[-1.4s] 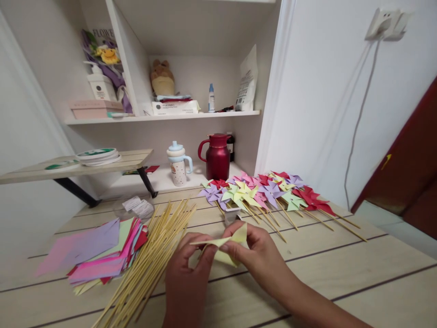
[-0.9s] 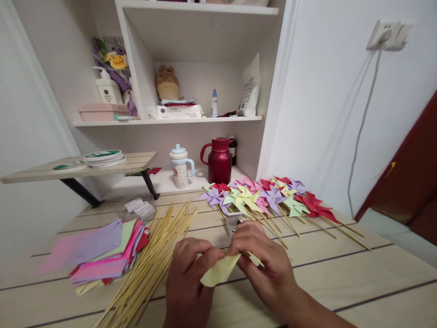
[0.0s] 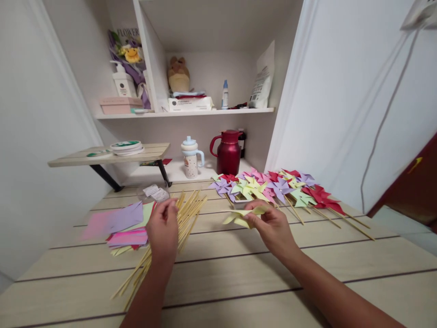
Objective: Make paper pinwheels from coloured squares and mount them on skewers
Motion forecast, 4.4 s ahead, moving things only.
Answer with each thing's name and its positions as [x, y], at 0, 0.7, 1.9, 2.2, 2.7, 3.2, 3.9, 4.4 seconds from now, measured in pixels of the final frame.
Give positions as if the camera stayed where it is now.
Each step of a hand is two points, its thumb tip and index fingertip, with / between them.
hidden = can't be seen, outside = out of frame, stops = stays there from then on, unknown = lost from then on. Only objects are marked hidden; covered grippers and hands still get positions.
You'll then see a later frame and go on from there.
pale yellow paper pinwheel: [242, 217] [242, 216] [250, 204] [249, 206] [249, 207] [249, 208] [240, 220] [236, 233]
bamboo skewer: hidden hidden [224, 233] [224, 235] [224, 236] [218, 228] [210, 218] [217, 219]
left hand: [173, 203]/[176, 200] [193, 221]/[192, 223] [222, 231]/[225, 236] [222, 230]/[224, 235] [219, 234]/[223, 240] [215, 225]/[217, 227] [215, 218]/[218, 219] [221, 217]/[225, 218]
right hand: [245, 213]/[246, 215] [243, 214]/[244, 214] [252, 205]/[254, 200] [251, 206]/[253, 201] [250, 206]/[252, 202] [250, 206]/[252, 203] [240, 218]/[242, 218] [241, 226]/[239, 229]

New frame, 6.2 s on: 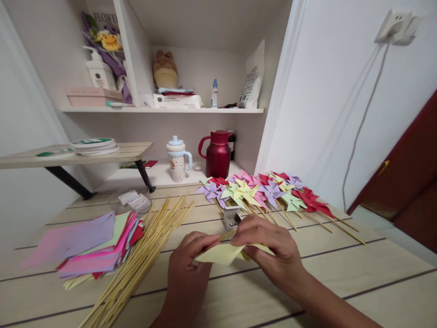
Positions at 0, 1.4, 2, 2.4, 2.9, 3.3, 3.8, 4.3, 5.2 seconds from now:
bamboo skewer: [214, 242] [221, 240] [220, 237] [215, 235] [224, 239] stops
left hand: [213, 250]/[223, 241] [209, 249]/[224, 240] [216, 247]/[224, 246] [216, 245]/[221, 238] [209, 257]/[224, 243] [208, 258]/[226, 242] [209, 257]/[225, 244] [211, 253]/[223, 243] [210, 250]/[222, 243]

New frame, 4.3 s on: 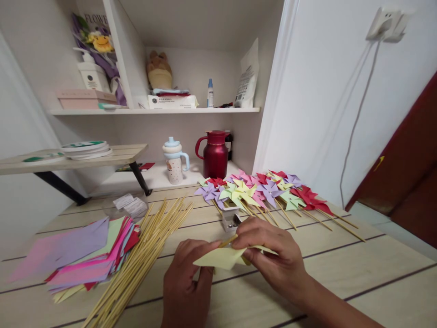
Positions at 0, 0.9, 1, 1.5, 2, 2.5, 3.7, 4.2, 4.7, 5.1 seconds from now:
pale yellow paper pinwheel: [229, 257] [229, 257] [229, 257] [228, 263] [225, 265] [229, 261] stops
bamboo skewer: [223, 243] [223, 244] [224, 243] [205, 232] [213, 238] [223, 245] [224, 245] [226, 247] [227, 245] [214, 236]
left hand: [209, 258]/[221, 247] [208, 255]/[220, 247] [209, 256]/[223, 249] [209, 235]/[210, 234] unknown
right hand: [241, 245]/[233, 248] [241, 248]/[234, 251] [241, 248]/[233, 250] [235, 248]/[235, 254] [234, 253]/[228, 255] [240, 250]/[234, 251] [241, 248]/[236, 249] [240, 250]/[235, 250] [241, 250]/[235, 251] [237, 249]/[233, 252]

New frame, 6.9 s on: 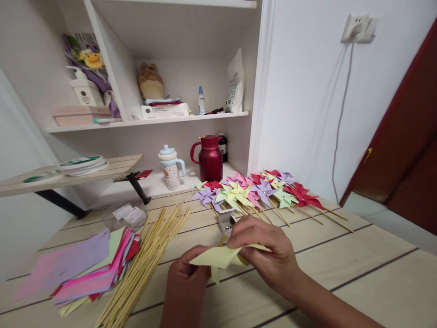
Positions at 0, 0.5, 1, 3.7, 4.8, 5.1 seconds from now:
pale yellow paper pinwheel: [223, 258] [223, 256] [222, 256] [228, 271] [228, 265] [227, 261]
bamboo skewer: [221, 243] [220, 242] [222, 241] [220, 261] [219, 257] [213, 256]
left hand: [214, 262]/[219, 255] [216, 256]/[217, 255] [215, 258]/[218, 253] [200, 278]/[215, 274] [198, 282]/[208, 286] [202, 280]/[211, 274]
right hand: [236, 245]/[229, 247] [236, 244]/[228, 246] [234, 244]/[227, 246] [250, 260]/[236, 248] [243, 255]/[234, 256] [242, 249]/[234, 255]

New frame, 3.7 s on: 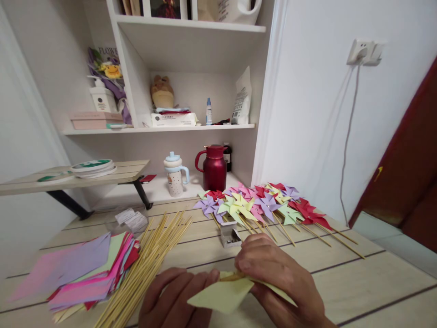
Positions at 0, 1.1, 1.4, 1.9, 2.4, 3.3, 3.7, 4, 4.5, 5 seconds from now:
pale yellow paper pinwheel: [232, 292] [232, 284] [230, 279] [227, 253] [202, 237] [196, 234] [196, 234] [201, 229] [203, 226] [198, 234]
bamboo skewer: [223, 278] [221, 274] [216, 272] [210, 258] [196, 276] [201, 275] [202, 276] [206, 269] [209, 266] [206, 276]
left hand: [201, 295]/[217, 292] [200, 299]/[209, 304] [203, 297]/[212, 291] [205, 263]/[212, 260] [204, 257]/[206, 262] [201, 254]/[202, 261] [204, 255]/[207, 266] [205, 254]/[210, 268] [192, 248]/[182, 248] [186, 246]/[184, 248]
right hand: [255, 281]/[242, 267] [248, 274]/[238, 275] [247, 267]/[238, 274] [228, 250]/[228, 249] [255, 224]/[250, 208] [205, 295]/[209, 303] [206, 294]/[211, 305] [204, 287]/[213, 294] [208, 288]/[217, 294] [206, 300]/[213, 306]

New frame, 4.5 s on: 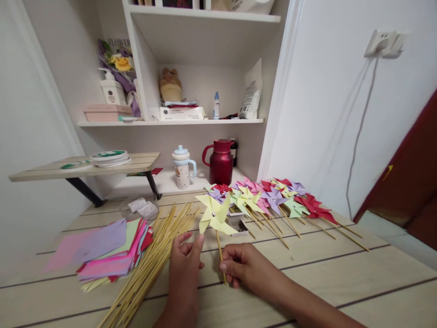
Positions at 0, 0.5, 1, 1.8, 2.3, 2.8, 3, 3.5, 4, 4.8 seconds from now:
pale yellow paper pinwheel: [214, 214] [209, 222] [210, 226] [219, 215] [213, 218] [214, 220] [213, 218] [224, 203] [215, 214] [195, 210]
bamboo skewer: [220, 250] [217, 258] [218, 264] [220, 250] [217, 255] [219, 257] [218, 253] [226, 237] [220, 248] [210, 241]
left hand: [205, 233]/[194, 234] [200, 231]/[196, 234] [193, 227]/[190, 230] [195, 230]/[187, 222] [217, 238]/[213, 251] [213, 234]/[210, 253] [199, 230]/[206, 239] [229, 242]/[224, 245] [228, 246]/[226, 257] [216, 238]/[217, 248]
right hand: [220, 268]/[228, 274] [218, 279]/[225, 284] [220, 282]/[226, 289] [217, 267]/[223, 273] [220, 274]/[222, 280] [220, 277]/[226, 284] [221, 275]/[227, 279] [227, 254]/[233, 261] [223, 264]/[228, 272] [222, 265]/[225, 267]

